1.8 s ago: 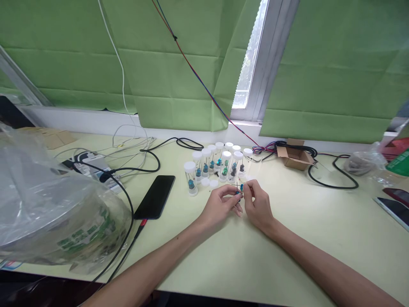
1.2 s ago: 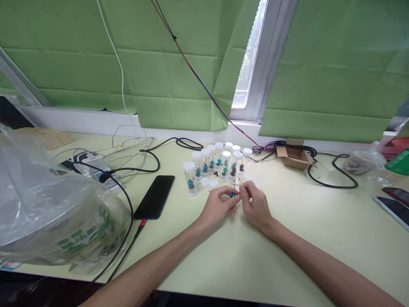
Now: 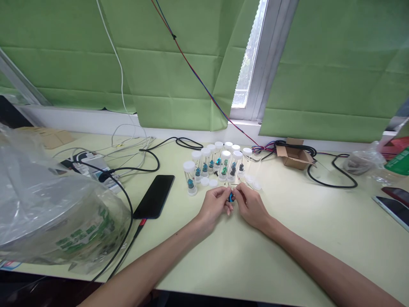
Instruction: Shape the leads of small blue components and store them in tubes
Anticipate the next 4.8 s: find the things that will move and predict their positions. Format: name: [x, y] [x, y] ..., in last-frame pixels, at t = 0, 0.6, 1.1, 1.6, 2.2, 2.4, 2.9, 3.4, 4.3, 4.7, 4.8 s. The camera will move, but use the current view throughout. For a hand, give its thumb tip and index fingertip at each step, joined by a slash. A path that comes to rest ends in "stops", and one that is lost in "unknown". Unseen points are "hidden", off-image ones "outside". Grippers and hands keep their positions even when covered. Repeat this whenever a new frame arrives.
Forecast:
small black piece: hidden hidden hidden hidden [235, 200] [239, 194] [238, 192] [239, 193] [237, 194] stops
right hand: [235, 191]/[237, 200] [233, 194]/[237, 203] [233, 197]/[235, 204] [234, 196]/[234, 204] [235, 192]/[237, 200] [241, 186]/[240, 191] [239, 187]/[234, 185] [247, 186]/[236, 181] [248, 183]/[238, 181] [253, 186]/[248, 190] [253, 189]/[247, 192]

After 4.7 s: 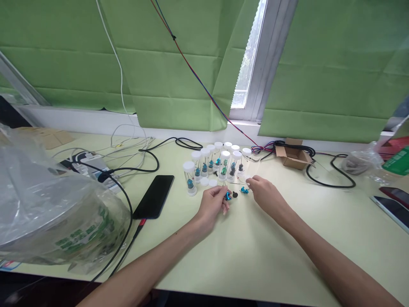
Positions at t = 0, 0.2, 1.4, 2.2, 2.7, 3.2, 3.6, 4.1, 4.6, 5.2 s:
small black piece: [235, 194] [234, 195] [230, 191] [230, 190] [231, 190] [229, 185] [229, 185] [229, 185] hidden hidden
right hand: [252, 186]/[248, 190] [252, 189]/[247, 192] [247, 186]/[245, 191] [242, 188]/[233, 177] [239, 190]/[236, 185] [241, 191]/[239, 192] [241, 191]/[238, 193] [240, 193]/[234, 195] [240, 194]/[234, 198] [238, 192]/[239, 197]

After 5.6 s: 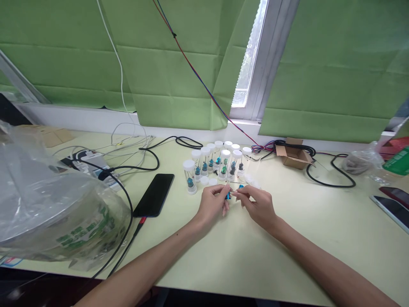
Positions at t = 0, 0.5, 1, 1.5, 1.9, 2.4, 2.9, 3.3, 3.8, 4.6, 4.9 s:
small blue component with wire leads: [228, 196] [229, 196] [228, 195] [227, 193] [228, 193] [229, 193] [229, 195] [229, 195] [229, 194] [231, 186] [229, 186]
left hand: [231, 183]/[233, 195] [233, 185]/[235, 195] [231, 182]/[232, 194] [231, 182]/[233, 194] [232, 181]/[234, 183] [231, 181]/[233, 190] [233, 183]/[234, 192] [233, 183]/[235, 192] [232, 182]/[233, 192] [238, 188]/[236, 185] [238, 188]/[236, 187]
right hand: [236, 192]/[237, 198] [237, 190]/[235, 199] [237, 190]/[234, 199] [239, 190]/[234, 197] [240, 191]/[235, 196] [243, 188]/[236, 195] [242, 186]/[236, 193] [241, 186]/[239, 187] [240, 187]/[239, 192] [244, 181]/[245, 191] [243, 181]/[244, 191]

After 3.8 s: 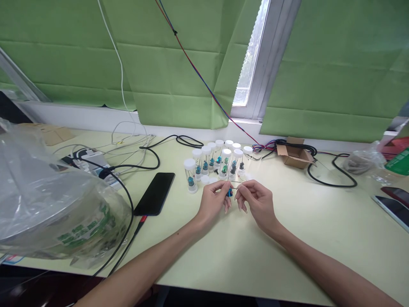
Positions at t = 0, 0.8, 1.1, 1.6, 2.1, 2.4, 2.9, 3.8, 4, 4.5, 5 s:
small blue component with wire leads: [229, 193] [231, 185] [230, 185] stops
left hand: [233, 181]/[234, 191] [239, 187]/[237, 184] [239, 187]/[237, 186] [238, 187]/[237, 187] [233, 183]/[231, 183] [234, 183]/[232, 184] stops
right hand: [241, 186]/[240, 191] [245, 180]/[246, 190] [244, 180]/[245, 190] [244, 180]/[245, 189] [240, 188]/[239, 178] [244, 185]/[238, 182] [244, 183]/[242, 186] [243, 179]/[247, 187] [243, 178]/[245, 187] [243, 184]/[239, 179] [248, 185]/[240, 184]

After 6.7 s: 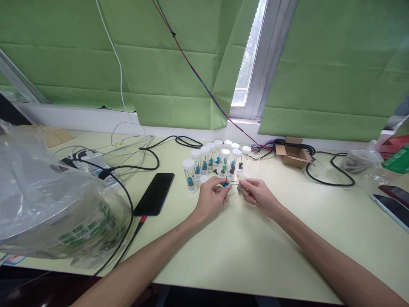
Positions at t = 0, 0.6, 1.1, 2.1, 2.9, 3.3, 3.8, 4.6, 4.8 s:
right hand: [239, 179]/[240, 190] [242, 185]/[236, 185] [241, 184]/[239, 188] [239, 182]/[246, 193] [242, 184]/[239, 186] [242, 184]/[240, 191] [241, 184]/[240, 192] [244, 182]/[239, 182] [241, 186]/[238, 180]

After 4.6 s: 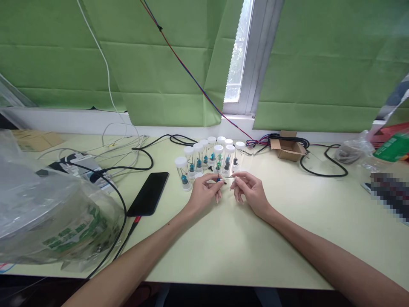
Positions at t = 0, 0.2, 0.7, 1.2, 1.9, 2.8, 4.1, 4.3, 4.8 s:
right hand: [236, 178]/[232, 178] [234, 182]/[231, 176] [235, 181]/[232, 183] [234, 179]/[236, 187] [233, 179]/[236, 186] [235, 181]/[231, 181] [231, 181]/[239, 191] [232, 181]/[239, 191] [233, 179]/[233, 180]

